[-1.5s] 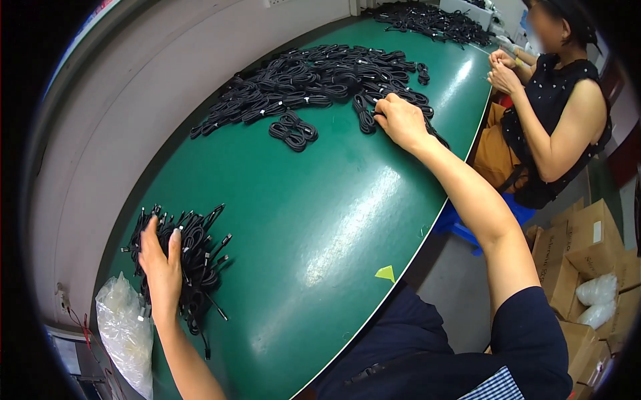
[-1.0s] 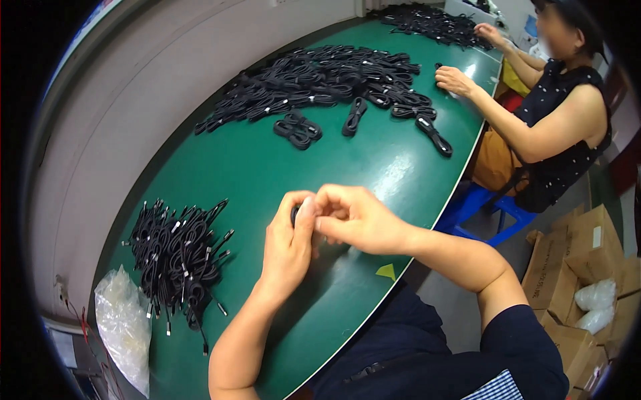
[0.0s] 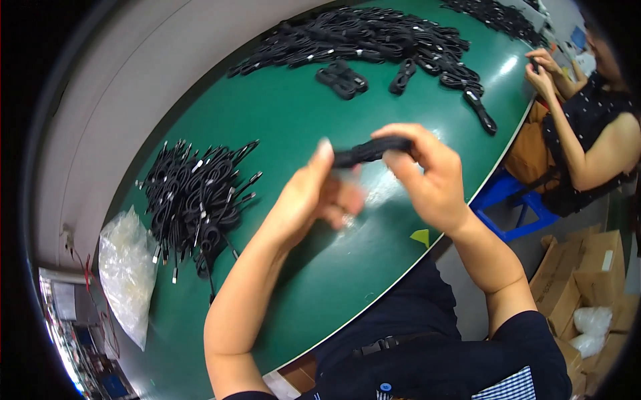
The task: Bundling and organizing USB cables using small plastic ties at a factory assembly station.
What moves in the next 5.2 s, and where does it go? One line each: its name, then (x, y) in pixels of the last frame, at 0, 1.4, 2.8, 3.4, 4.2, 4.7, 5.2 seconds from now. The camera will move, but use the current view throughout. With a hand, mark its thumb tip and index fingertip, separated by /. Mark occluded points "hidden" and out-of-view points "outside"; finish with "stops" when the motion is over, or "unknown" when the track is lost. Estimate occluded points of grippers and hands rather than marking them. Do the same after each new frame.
coiled black USB cable: (369, 151) (353, 203) (190, 159) hidden hidden hidden hidden
coiled black USB cable: hidden hidden hidden (348, 53) (332, 169) (342, 191) (329, 256)
left hand: (328, 149)/(346, 178) (326, 157)/(338, 163) (195, 160)/(190, 153) (242, 182)/(239, 155) (335, 158)/(339, 155) (337, 161)/(353, 167) (350, 189)/(359, 212)
right hand: (379, 164)/(375, 143) (354, 190)/(355, 167) (367, 79)/(366, 72) (364, 68)/(366, 57) (349, 178)/(349, 140) (359, 181)/(362, 154) (358, 219)/(357, 209)

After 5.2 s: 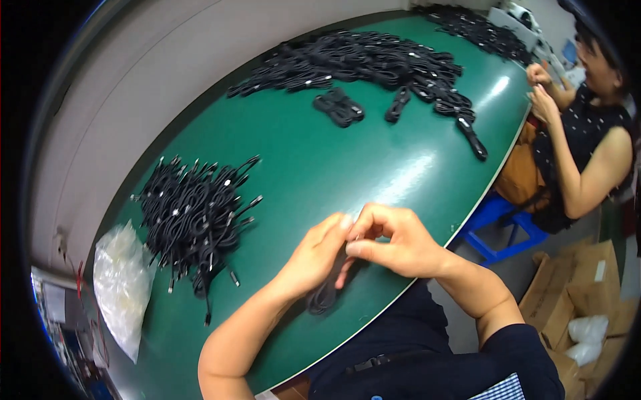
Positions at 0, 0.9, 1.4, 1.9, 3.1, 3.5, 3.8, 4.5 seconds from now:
coiled black USB cable: (330, 280) (338, 206) (354, 199) (341, 198) (274, 156) (146, 151) hidden hidden
left hand: (351, 217)/(358, 238) (303, 178)/(331, 194) (360, 215)/(347, 172) (349, 201)/(342, 181) (275, 180)/(257, 162) (156, 150)/(149, 146) (162, 161)/(154, 163) (170, 183)/(183, 187)
right hand: (358, 246)/(358, 236) (353, 227)/(346, 198) (362, 196)/(350, 181) (359, 211)/(358, 203) (355, 209)/(336, 217) (242, 227)/(265, 248) (208, 215)/(248, 233) (193, 195)/(227, 199)

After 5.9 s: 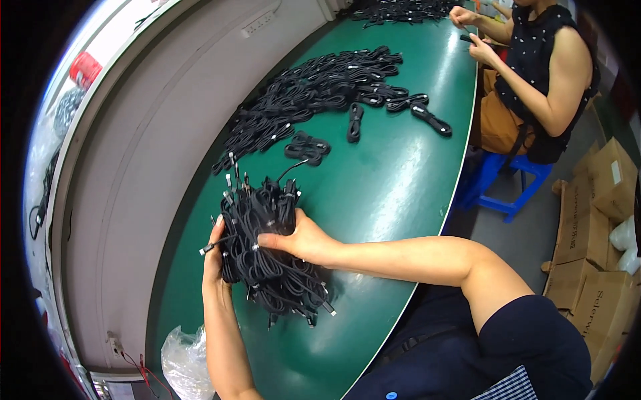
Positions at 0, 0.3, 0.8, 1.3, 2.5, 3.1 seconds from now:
bunch of black USB cables with plugs sticking out: (265, 245) (331, 133) (428, 55) (421, 77) (430, 55) (445, 69)
left hand: (220, 217)/(238, 209) (278, 104)/(293, 107) (400, 18)/(408, 28) (396, 40)/(384, 51) (406, 68)/(394, 55) (396, 136)/(389, 116)
right hand: (260, 240)/(274, 211) (329, 133)/(330, 112) (439, 35)/(429, 47) (432, 49)/(447, 56) (428, 74)/(437, 44) (481, 153)/(488, 137)

